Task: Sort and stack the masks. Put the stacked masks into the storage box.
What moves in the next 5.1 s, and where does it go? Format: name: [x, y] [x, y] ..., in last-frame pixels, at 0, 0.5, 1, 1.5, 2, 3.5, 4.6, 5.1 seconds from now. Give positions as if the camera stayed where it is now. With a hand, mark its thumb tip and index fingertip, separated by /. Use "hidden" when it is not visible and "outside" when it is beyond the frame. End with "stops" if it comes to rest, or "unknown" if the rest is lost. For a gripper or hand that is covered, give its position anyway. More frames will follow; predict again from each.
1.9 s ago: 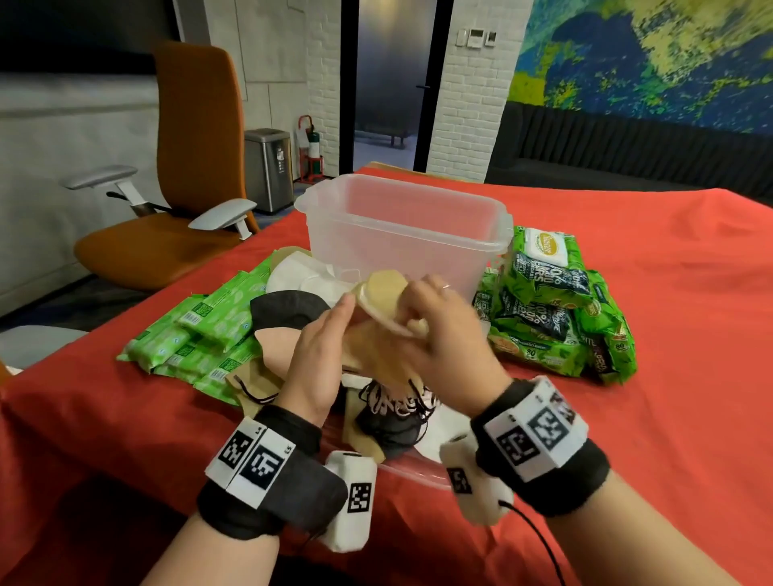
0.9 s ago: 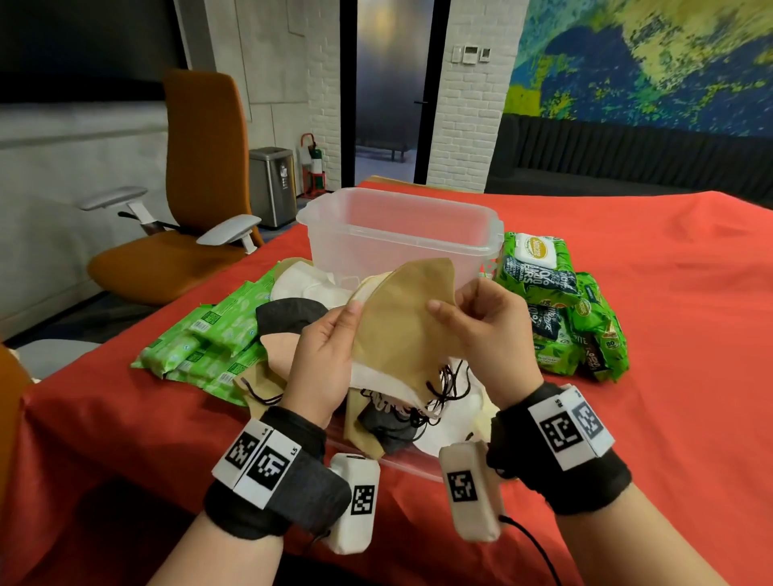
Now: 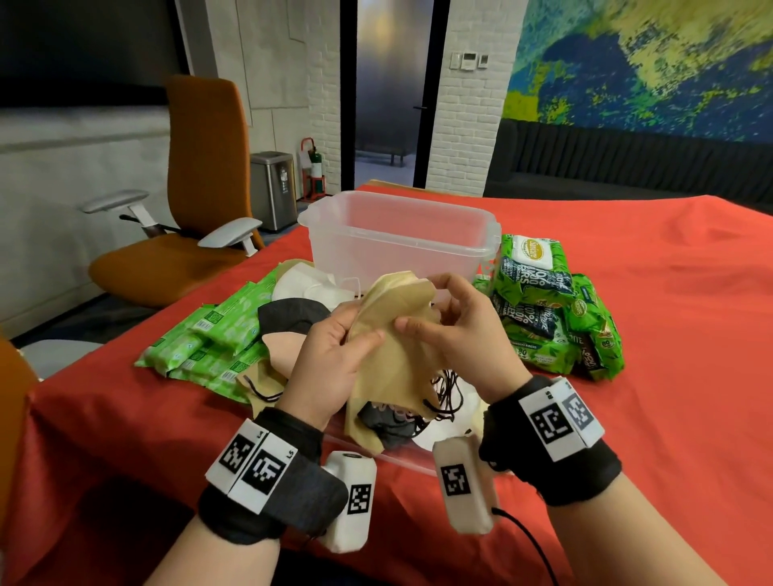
stack of masks with tan top and black ear loops: [393, 341] [391, 340] [388, 337] [357, 323] [352, 322] hidden hidden [358, 247]
left hand: [388, 327]/[398, 304] [367, 333]/[385, 300] [368, 312]/[359, 253] [337, 312]/[349, 297] [325, 304]/[337, 290] unknown
right hand: [392, 319]/[413, 300] [395, 320]/[422, 282] [394, 304]/[395, 284] [414, 345]/[413, 300] [434, 356]/[413, 304] unknown

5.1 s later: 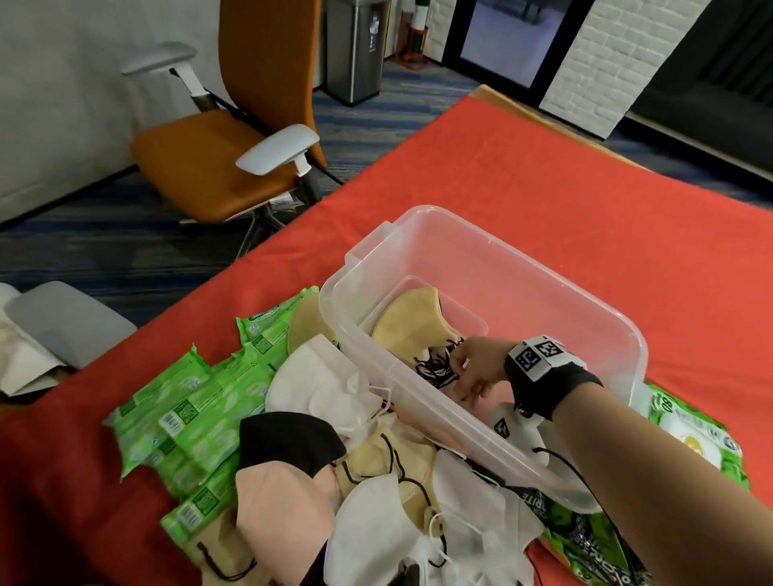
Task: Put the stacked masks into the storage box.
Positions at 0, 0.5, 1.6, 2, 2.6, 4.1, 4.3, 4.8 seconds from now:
tan mask with black ear loops: hidden hidden [172, 433] [177, 389] [124, 454] [278, 572] outside outside
white folded mask: [319, 387] [319, 387] [301, 392] [214, 422] [164, 396] [347, 440] [339, 459] hidden
tan mask with black ear loops: [307, 319] [307, 319] [307, 319] [307, 319] [305, 307] [348, 516] [361, 525] outside

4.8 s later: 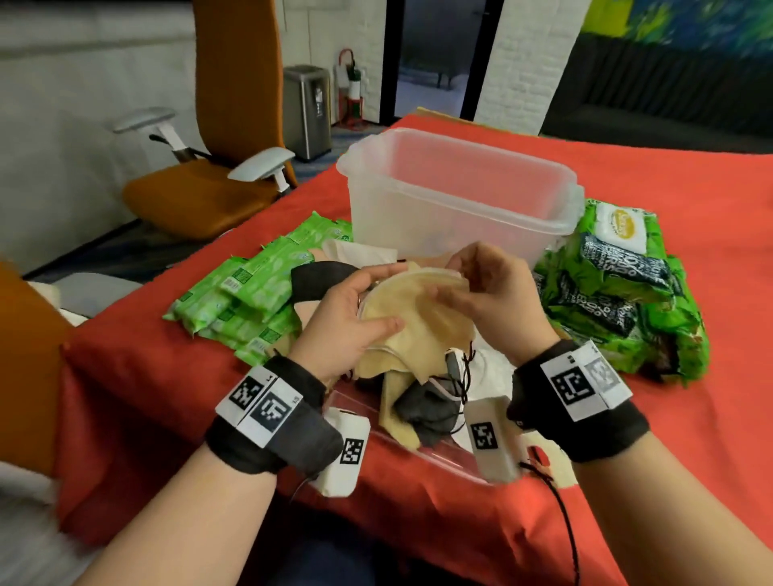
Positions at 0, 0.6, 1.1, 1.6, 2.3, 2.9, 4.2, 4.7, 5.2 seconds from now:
tan mask with black ear loops: [377, 362] [413, 306] hidden hidden hidden hidden hidden hidden hidden
tan mask with black ear loops: [417, 320] [411, 371] [427, 386] [465, 324] [426, 368] [390, 343] [401, 294] [398, 318] [398, 306]
black folded mask: [429, 408] [429, 408] [429, 408] [429, 408] [429, 408] [429, 408] [426, 359] [418, 402] [414, 366]
left hand: [403, 323]/[407, 269] [404, 354]/[421, 334] [418, 375]/[436, 298] [398, 313]/[401, 278] [403, 350]/[406, 273] [368, 335]/[376, 318] [429, 353]/[420, 307] [396, 332]/[404, 305] [411, 333]/[398, 313]
right hand: [424, 290]/[442, 276] [411, 354]/[418, 342] [411, 375]/[426, 318] [462, 306]/[495, 318] [438, 344]/[452, 325] [460, 336]/[465, 335] [401, 306]/[413, 317] [421, 364]/[430, 326] [435, 346]/[436, 294]

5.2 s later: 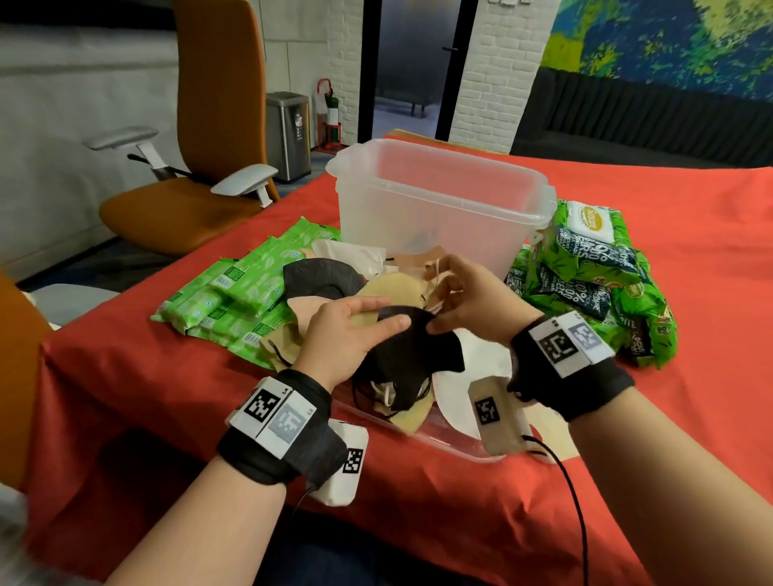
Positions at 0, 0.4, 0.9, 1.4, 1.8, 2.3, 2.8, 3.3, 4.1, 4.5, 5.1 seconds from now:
tan mask with black ear loops: [391, 291] [379, 276] [371, 264] [376, 263] [353, 268] [345, 257] [349, 235] [348, 242] [356, 248] [367, 246] [377, 246]
black folded mask: [408, 350] [391, 325] [367, 320] [371, 311] [359, 308] [362, 314] [365, 319] [382, 324] [362, 340] [365, 273] [369, 273]
white mask with white ear loops: hidden [458, 304] [414, 337] [418, 339] [392, 282] [387, 272] [382, 275] [403, 262] [380, 284] [374, 284] hidden
thin greyish-white mask: hidden [472, 316] [430, 361] [436, 363] [425, 342] [420, 332] [463, 311] [449, 328] [430, 328] [425, 296] [419, 305]
left hand: [405, 316]/[392, 300] [367, 313]/[371, 267] [363, 268]/[390, 279] [411, 333]/[392, 276] [391, 319]/[382, 286] [374, 300]/[370, 279] [360, 293]/[362, 272] [367, 302]/[365, 275] [369, 299]/[364, 270] [363, 284]/[389, 281] [405, 290]/[399, 280]
right hand: [427, 330]/[427, 280] [452, 250]/[457, 249] [389, 288]/[389, 285] [422, 298]/[398, 275] [451, 279]/[443, 257] [440, 324]/[438, 322] [468, 281]/[466, 287] [426, 276]/[444, 290] [411, 294]/[422, 282] [431, 269]/[445, 225] [409, 278]/[432, 243]

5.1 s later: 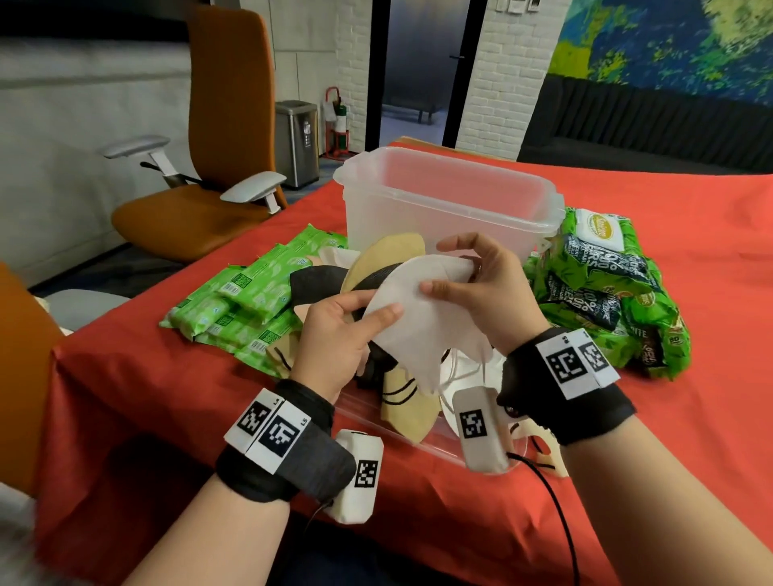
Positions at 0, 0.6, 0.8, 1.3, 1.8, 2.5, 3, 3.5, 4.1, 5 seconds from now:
black folded mask: [376, 282] [365, 298] [380, 270] hidden hidden hidden hidden hidden hidden hidden
thin greyish-white mask: [425, 314] [418, 310] [430, 294] [410, 304] [407, 315] [401, 310] [386, 326] [377, 314] [367, 330] [381, 294]
left hand: [412, 299]/[406, 288] [389, 306]/[382, 272] [381, 289]/[381, 262] [388, 305]/[381, 263] [388, 307]/[379, 275] [385, 307]/[372, 268] [377, 313]/[385, 295] [361, 311]/[365, 295] [352, 324]/[365, 307] [438, 337]/[408, 299]
right hand: [415, 287]/[439, 251] [437, 274]/[456, 276] [454, 265]/[470, 252] [413, 282]/[430, 263] [433, 288]/[447, 283] [411, 301]/[430, 249] [410, 343]/[410, 264] [440, 330]/[435, 302] [416, 319]/[436, 298] [390, 301]/[392, 301]

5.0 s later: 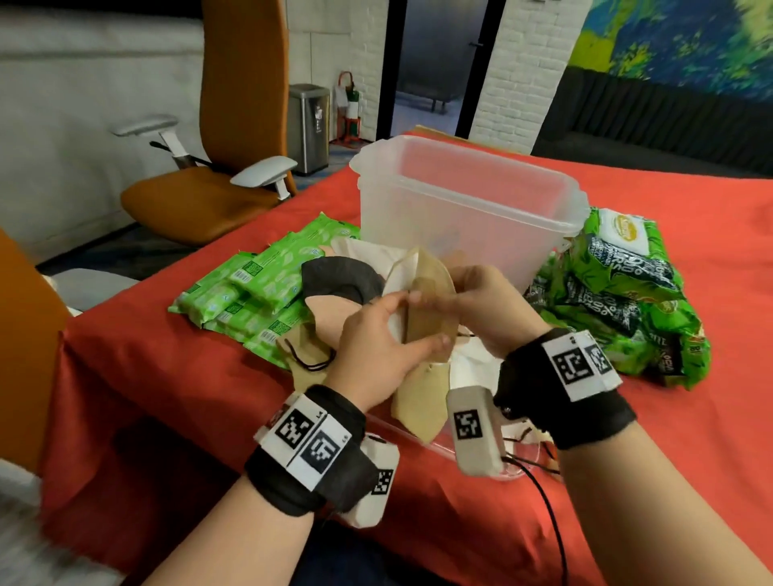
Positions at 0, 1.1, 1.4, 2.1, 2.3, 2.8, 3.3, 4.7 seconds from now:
tan mask with black ear loops: [430, 302] [397, 330] [416, 336] [427, 323] [428, 316] [418, 329] [395, 313] [396, 327]
left hand: [456, 337]/[425, 296] [390, 277]/[412, 292] [400, 287]/[407, 317] [398, 286]/[408, 311] [384, 284]/[404, 304] [398, 276]/[413, 296] [378, 284]/[373, 312] [387, 322]/[389, 305]
right hand: [407, 297]/[409, 297] [402, 317]/[387, 299] [409, 310]/[418, 292] [431, 284]/[464, 289] [433, 278]/[466, 285] [403, 286]/[431, 285] [450, 265]/[456, 284] [431, 296]/[421, 277]

